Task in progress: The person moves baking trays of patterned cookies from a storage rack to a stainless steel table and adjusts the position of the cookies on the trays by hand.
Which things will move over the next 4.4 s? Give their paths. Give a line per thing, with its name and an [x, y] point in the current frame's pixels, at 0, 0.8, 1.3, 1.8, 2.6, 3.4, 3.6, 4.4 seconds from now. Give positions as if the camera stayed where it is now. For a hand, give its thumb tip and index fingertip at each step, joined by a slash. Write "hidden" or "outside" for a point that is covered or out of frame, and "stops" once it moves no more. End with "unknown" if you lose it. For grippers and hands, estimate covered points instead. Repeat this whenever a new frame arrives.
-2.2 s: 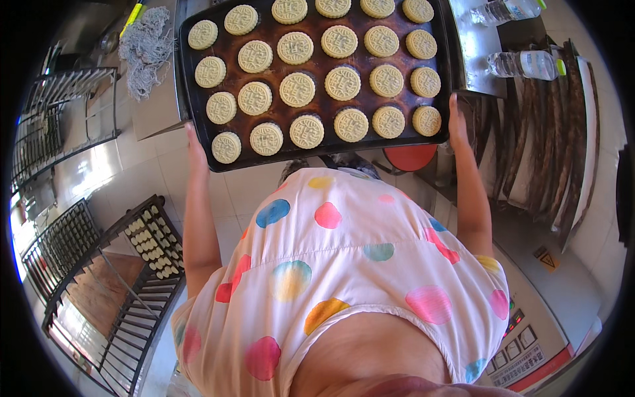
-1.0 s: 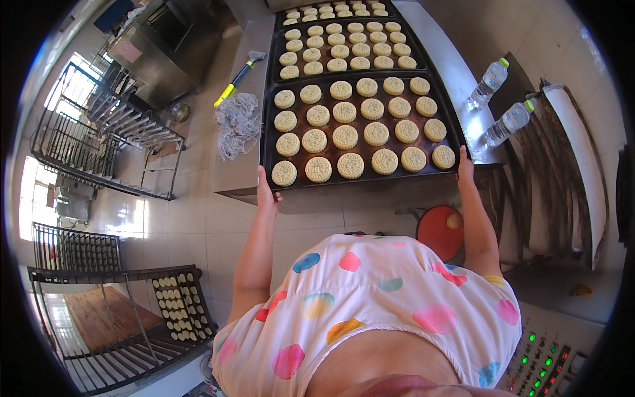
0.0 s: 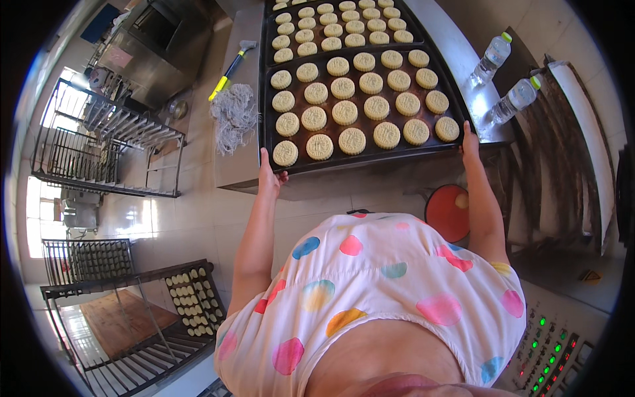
left hand: [263, 149]/[281, 156] [245, 178]/[259, 185] [232, 160]/[239, 184] [228, 166]/[236, 188] [231, 165]/[237, 189] [224, 164]/[226, 191] [226, 162]/[228, 189] [220, 163]/[226, 188]
right hand: [467, 119]/[460, 135] [467, 150]/[459, 155] [452, 143]/[450, 144] [449, 141]/[446, 146] [450, 142]/[447, 151] [449, 144]/[443, 150] [455, 143]/[448, 150] [449, 150]/[446, 162]

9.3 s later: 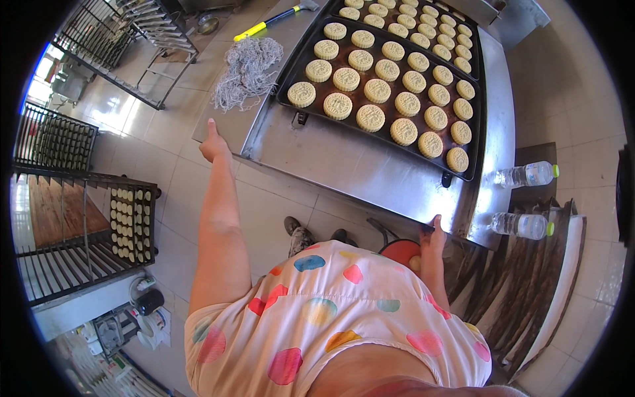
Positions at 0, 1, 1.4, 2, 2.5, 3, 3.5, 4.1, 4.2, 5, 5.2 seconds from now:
black baking tray of patterned cookies: [130, 224] [130, 224] [130, 224] [130, 224] [130, 224] [130, 224] [129, 220] [145, 225] [146, 225] [176, 247] [178, 246]
round patterned cookie: hidden hidden hidden hidden hidden [125, 213] [124, 212] [135, 217] [136, 218] [160, 235] [165, 243]
round patterned cookie: hidden hidden hidden hidden hidden [117, 255] [117, 253] [126, 258] [126, 260] [148, 284] [145, 284]
round patterned cookie: hidden hidden hidden hidden hidden [116, 244] [117, 243] [126, 248] [127, 249] [151, 271] [149, 273]
left hand: [213, 119]/[217, 138] [221, 117]/[213, 142] [229, 133]/[225, 140] [201, 311]/[204, 314] [179, 282]/[185, 283] [144, 267]/[148, 267] [135, 255]/[136, 255] [145, 275]/[150, 271] [142, 278]/[147, 272] [160, 300]/[173, 300] [152, 298]/[164, 297]
right hand: [440, 215]/[434, 218] [445, 211]/[436, 218] [340, 213]/[337, 214] [212, 227]/[218, 225] [164, 222]/[170, 221] [143, 205]/[147, 204] [137, 199]/[138, 197] [145, 184]/[148, 188] [143, 181]/[149, 186] [173, 196]/[189, 198] [181, 199]/[199, 203]

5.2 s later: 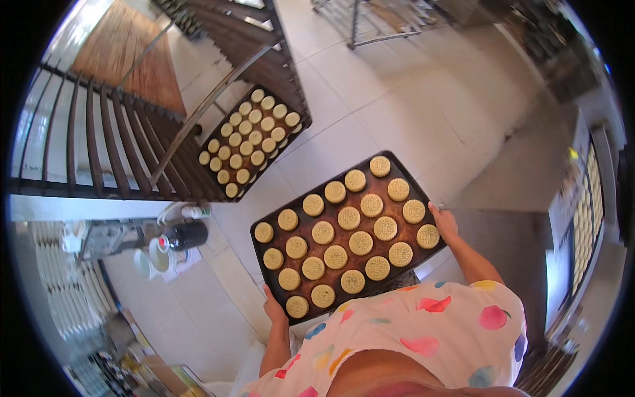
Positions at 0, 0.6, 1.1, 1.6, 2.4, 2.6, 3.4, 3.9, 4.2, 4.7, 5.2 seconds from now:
black baking tray of patterned cookies: [345, 236] [399, 247] [406, 261] [405, 264] [411, 261] [412, 261] [428, 244] [425, 252] [422, 251] [421, 253] [413, 256]
round patterned cookie: [401, 254] [422, 338] [388, 339] [386, 334] [390, 328] [390, 327] [380, 334] [386, 329] [386, 334] hidden hidden
round patterned cookie: [289, 279] [306, 279] [319, 229] [328, 218] [341, 202] stops
round patterned cookie: [314, 268] [345, 292] [347, 256] [352, 246] [365, 232] [362, 234] [357, 241] stops
left hand: [264, 286]/[279, 289] [258, 247]/[275, 239] [299, 182]/[312, 186] [313, 174]/[317, 189] [323, 171]/[327, 176] [315, 177]/[322, 179] [317, 179]/[324, 177] [319, 180]/[323, 181] [320, 180]/[325, 180] [321, 181]/[326, 181] [324, 182]/[327, 185]
right hand: [431, 203]/[437, 219] [484, 316]/[471, 315] [450, 357]/[442, 351] [443, 355]/[436, 352] [444, 355]/[445, 350] [444, 353]/[443, 348] [376, 342]/[396, 346] [374, 326]/[394, 320] [376, 330]/[394, 329] [369, 306]/[390, 306] [337, 219]/[360, 206]

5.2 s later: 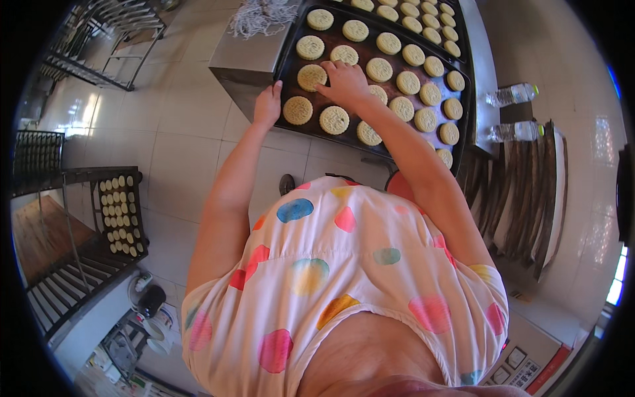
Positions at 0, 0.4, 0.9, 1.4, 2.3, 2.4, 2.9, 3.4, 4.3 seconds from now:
black baking tray of patterned cookies: [382, 86] [384, 88] [386, 90] [387, 88] [379, 92] [378, 92] [376, 84] [371, 79] [382, 76]
round patterned cookie: hidden hidden hidden hidden [422, 153] [422, 153] [420, 148] [418, 142] [423, 137]
round patterned cookie: [312, 77] [312, 78] [307, 76] [307, 76] [307, 76] [307, 76] [306, 74] [300, 72] [309, 64]
round patterned cookie: [347, 88] [347, 88] [339, 86] [349, 87] [337, 85] [337, 85] [336, 82] [332, 78] [339, 72]
left hand: [280, 81]/[277, 93] [283, 82]/[281, 94] [283, 80]/[283, 91] [284, 81]/[284, 89] [277, 80]/[274, 90] [276, 80]/[273, 91] [278, 78]/[267, 99] [275, 79]/[271, 93] [288, 96]/[293, 100]
right hand: [319, 86]/[328, 66] [301, 89]/[308, 68] [319, 87]/[328, 65] [336, 95]/[347, 77] [418, 169]/[408, 172] [428, 171]/[419, 172] [425, 163]/[419, 164] [424, 158]/[418, 158] [429, 150]/[422, 152]

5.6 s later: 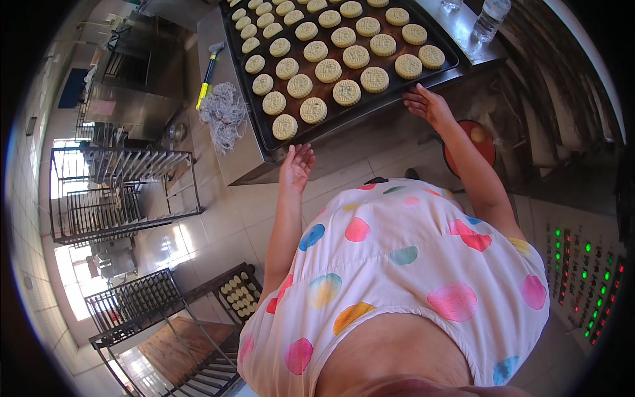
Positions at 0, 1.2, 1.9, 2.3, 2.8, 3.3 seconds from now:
left hand: [291, 147]/[301, 147] [298, 215]/[304, 218] [313, 205]/[313, 209] [328, 204]/[329, 210] [348, 278]/[351, 283] [317, 299]/[320, 300]
right hand: [419, 86]/[412, 92] [398, 72]/[391, 50] [443, 156]/[445, 156] [459, 191]/[461, 190] [417, 166]/[420, 170] [384, 217]/[388, 217]

